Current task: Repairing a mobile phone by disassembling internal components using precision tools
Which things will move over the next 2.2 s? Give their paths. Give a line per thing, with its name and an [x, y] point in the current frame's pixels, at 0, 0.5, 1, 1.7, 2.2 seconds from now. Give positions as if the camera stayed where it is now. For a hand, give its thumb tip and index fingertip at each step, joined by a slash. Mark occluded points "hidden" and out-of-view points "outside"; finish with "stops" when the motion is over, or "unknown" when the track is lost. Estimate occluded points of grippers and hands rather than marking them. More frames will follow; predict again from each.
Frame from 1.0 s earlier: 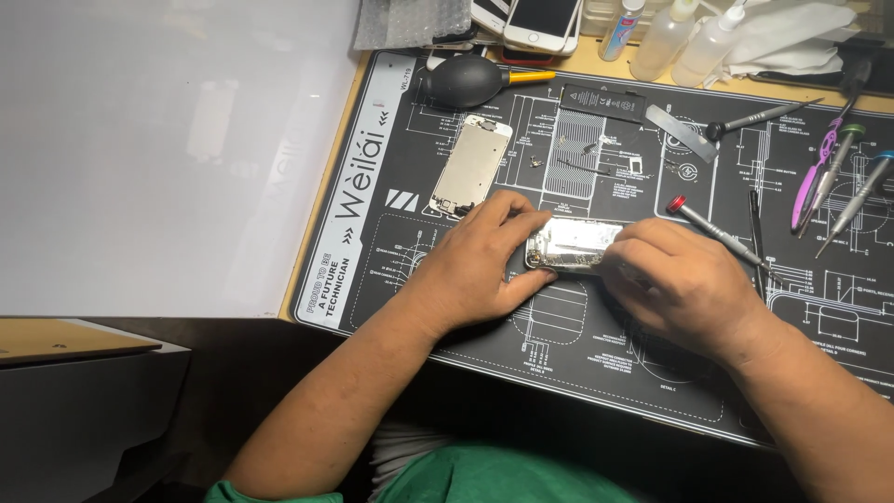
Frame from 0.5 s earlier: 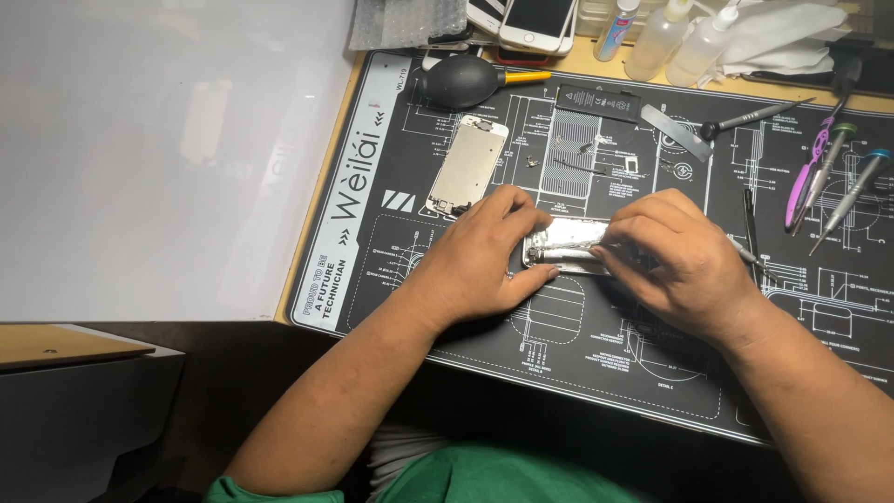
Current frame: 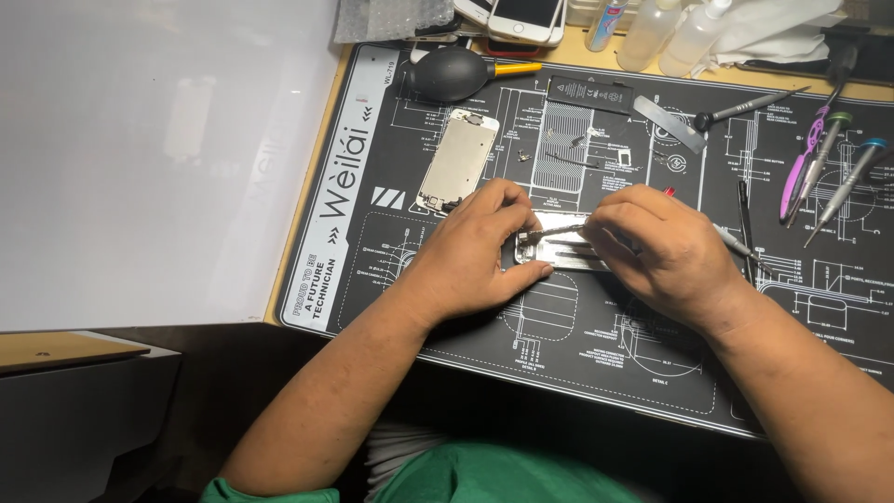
left hand: [547, 271]/[535, 235] [548, 271]/[530, 230] [547, 269]/[544, 194] [551, 260]/[541, 201] [551, 256]/[546, 238]
right hand: [587, 236]/[595, 224] [584, 235]/[586, 221] [583, 236]/[584, 208] stops

